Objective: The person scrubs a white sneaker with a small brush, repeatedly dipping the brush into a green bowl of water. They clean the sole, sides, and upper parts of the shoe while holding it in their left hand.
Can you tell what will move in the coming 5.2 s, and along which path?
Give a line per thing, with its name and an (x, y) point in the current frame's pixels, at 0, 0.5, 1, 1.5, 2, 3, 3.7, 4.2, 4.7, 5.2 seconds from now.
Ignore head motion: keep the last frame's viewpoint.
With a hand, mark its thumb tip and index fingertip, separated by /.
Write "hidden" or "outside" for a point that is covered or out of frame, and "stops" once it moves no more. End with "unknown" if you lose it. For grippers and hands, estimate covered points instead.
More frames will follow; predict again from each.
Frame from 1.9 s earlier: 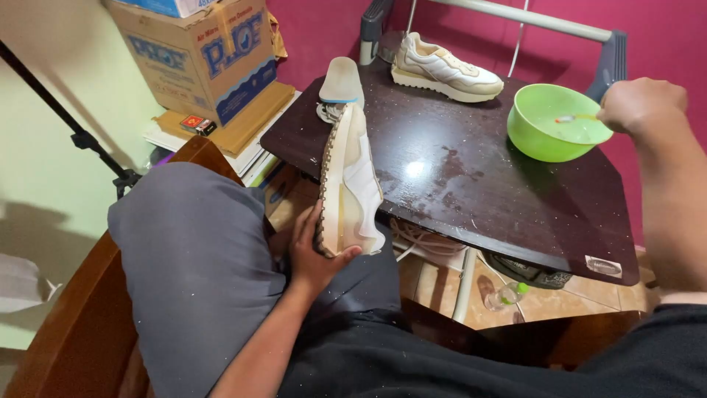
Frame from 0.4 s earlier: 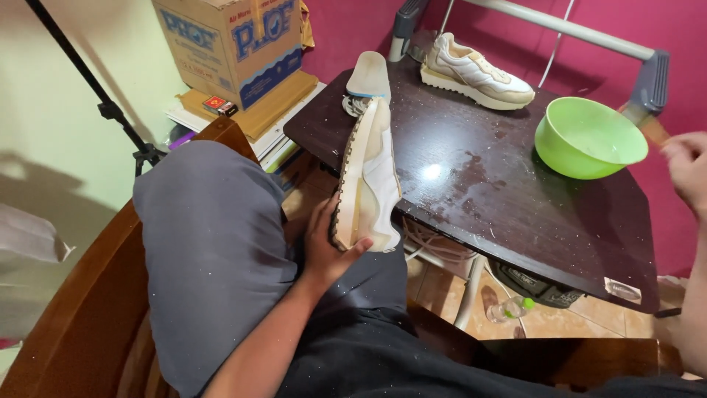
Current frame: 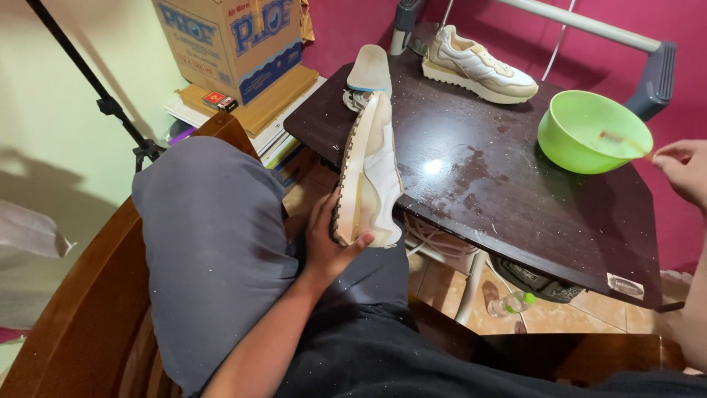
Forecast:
yellow toothbrush: (630, 146) (658, 140) (554, 131) (423, 119) (400, 136) (399, 150) (384, 177) (397, 148) (402, 136) (389, 175)
left hand: (371, 235)/(339, 191) (379, 239)/(339, 187) (373, 236)/(333, 184) (354, 223)/(332, 200) (351, 229)/(339, 210) (312, 224)/(329, 214) (314, 223)/(331, 213) (311, 222)/(329, 212) (319, 224)/(334, 215) (325, 222)/(340, 213)
right hand: (654, 155)/(653, 155) (670, 172)/(664, 159) unknown

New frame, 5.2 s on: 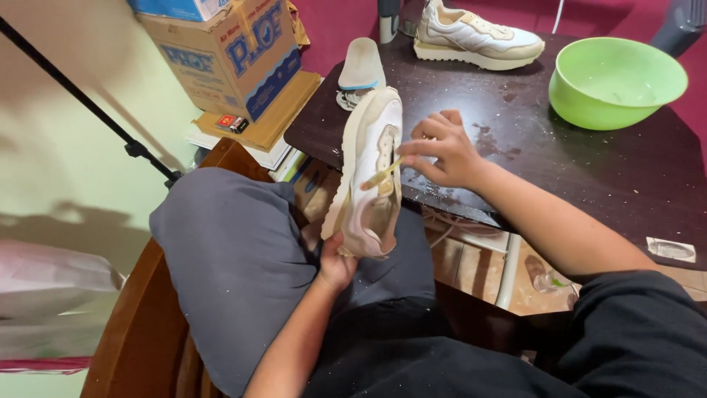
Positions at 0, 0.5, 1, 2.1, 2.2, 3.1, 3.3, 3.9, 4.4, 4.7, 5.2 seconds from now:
white and beige sneaker: (368, 171) (369, 172) (373, 171) (373, 173) (374, 174) (371, 174) (371, 177) (379, 179) (372, 184) (365, 195) (367, 191)
yellow toothbrush: (384, 172) (404, 108) (407, 121) (389, 149) (400, 124) (389, 193) (388, 197) (390, 218) (368, 220) (355, 227) (358, 217)
left hand: (337, 227)/(351, 214) (337, 225)/(354, 211) (342, 227)/(357, 212) (345, 228)/(363, 215) (349, 231)/(365, 215) (342, 232)/(365, 224) (346, 235)/(368, 232) (356, 233)/(368, 225) (354, 230)/(365, 222) (348, 227)/(363, 221) (349, 220)/(360, 217)
right hand: (405, 151)/(401, 145) (421, 114)/(420, 111) (423, 119)/(417, 118) (412, 130)/(411, 124) (416, 122)/(415, 117) (404, 176)/(397, 170) (405, 176)/(399, 171) (396, 209)/(402, 197) (359, 215)/(381, 184) (345, 236)/(363, 200) (350, 231)/(364, 188)

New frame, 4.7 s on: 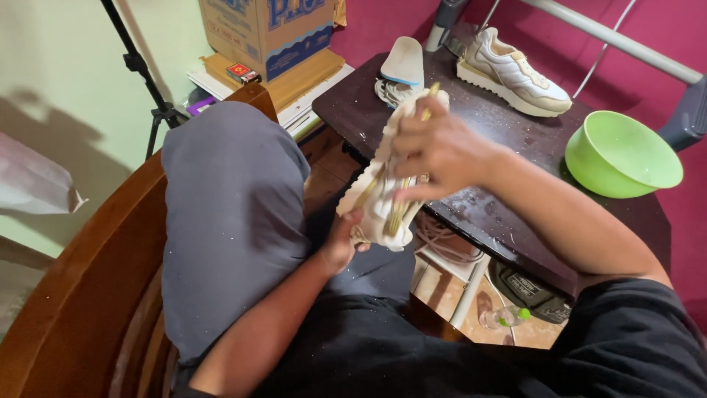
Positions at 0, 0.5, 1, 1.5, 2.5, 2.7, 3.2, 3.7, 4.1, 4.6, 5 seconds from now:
white and beige sneaker: (389, 182) (391, 179) (415, 145) (416, 138) (412, 149) (414, 149) (405, 145) (399, 135) stops
yellow toothbrush: (400, 205) (406, 195) (458, 189) (432, 197) (437, 192) (426, 205) (441, 197) (434, 175) (431, 184) (425, 205) (431, 191)
left hand: (365, 208)/(376, 207) (366, 202)/(373, 203) (405, 163)/(385, 139) (405, 165)/(384, 138) (403, 181)/(381, 144) (402, 181)/(380, 143) (396, 171)/(376, 145) (385, 164)/(368, 142) stops
right hand: (392, 210)/(411, 182) (398, 206)/(417, 171) (457, 188)/(479, 167) (431, 192)/(456, 173) (430, 195)/(451, 174) (420, 205)/(444, 180) (449, 194)/(463, 179) (454, 170)/(453, 169) (446, 180)/(451, 179) (440, 198)/(449, 190) (449, 182)/(455, 177)

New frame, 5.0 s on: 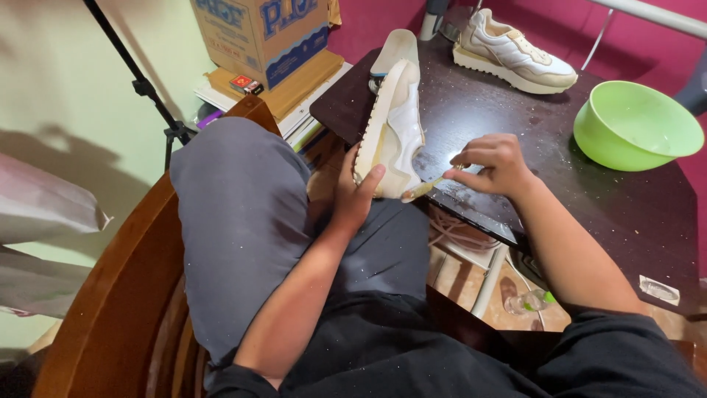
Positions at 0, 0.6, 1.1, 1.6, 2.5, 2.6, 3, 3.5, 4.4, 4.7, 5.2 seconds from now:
yellow toothbrush: (429, 186) (456, 165) (455, 162) (457, 163) (479, 156) (475, 154) (475, 174) (464, 175) (61, 100) (285, 121) (450, 137)
left hand: (384, 164)/(363, 141) (391, 164)/(369, 142) (390, 159)/(365, 141) (392, 156)/(369, 138) (394, 150)/(371, 135) (393, 152)/(371, 137) (380, 137)/(368, 134) (378, 142)/(367, 130) (366, 164)/(363, 141) (366, 166)/(357, 139) (389, 181)/(363, 138)
right hand: (445, 175)/(452, 169) (463, 145)/(463, 154) (460, 143)/(462, 155) (462, 144)/(464, 158) (496, 146)/(470, 159) (489, 156)/(466, 159) (446, 187)/(452, 172) (440, 181)/(447, 175) (524, 217)/(509, 243) (472, 168)/(456, 185) (474, 149)/(460, 145)

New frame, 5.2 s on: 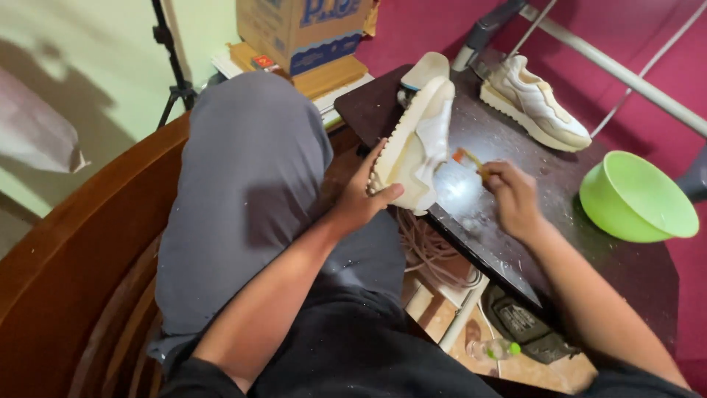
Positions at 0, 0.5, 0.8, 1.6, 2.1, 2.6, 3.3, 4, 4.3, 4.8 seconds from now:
white and beige sneaker: (415, 147) (426, 146) (430, 145) (426, 147) (421, 151) (421, 155) (427, 147) stops
yellow toothbrush: (471, 161) (454, 192) (459, 189) (451, 199) (457, 197) (454, 194) (456, 187) (457, 180) (458, 176) (450, 165)
right hand: (492, 179)/(478, 172) (473, 192)/(468, 185) (474, 190)/(475, 182) (469, 190)/(469, 181) (474, 193)/(472, 180) (470, 191)/(466, 182) (473, 184)/(471, 176) (472, 184)/(474, 176) (472, 186)/(478, 181) (465, 178)/(464, 170)

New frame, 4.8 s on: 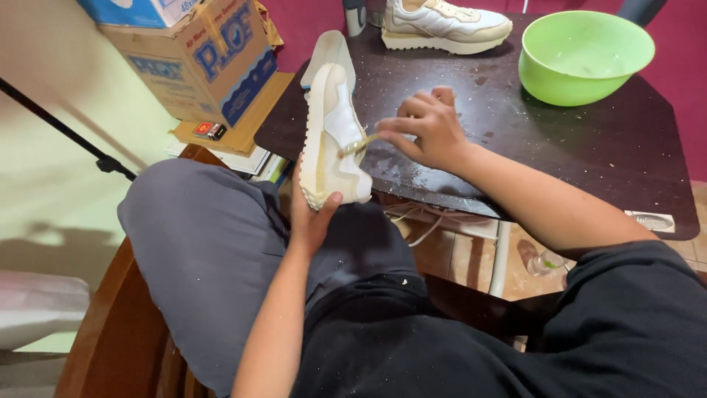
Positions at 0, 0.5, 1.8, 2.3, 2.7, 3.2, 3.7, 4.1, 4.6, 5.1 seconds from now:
yellow toothbrush: (361, 143) (363, 135) (370, 176) (359, 140) (363, 143) (365, 133) (371, 128) (368, 155) (364, 133) (375, 155)
right hand: (379, 146)/(378, 138) (382, 139)/(381, 133) (381, 156)/(371, 150) (399, 133)/(371, 130) (395, 138)/(382, 134) (389, 138)/(384, 132) (390, 135)/(385, 132) (390, 142)/(381, 135) (385, 131)/(381, 127) (385, 148)/(394, 136)

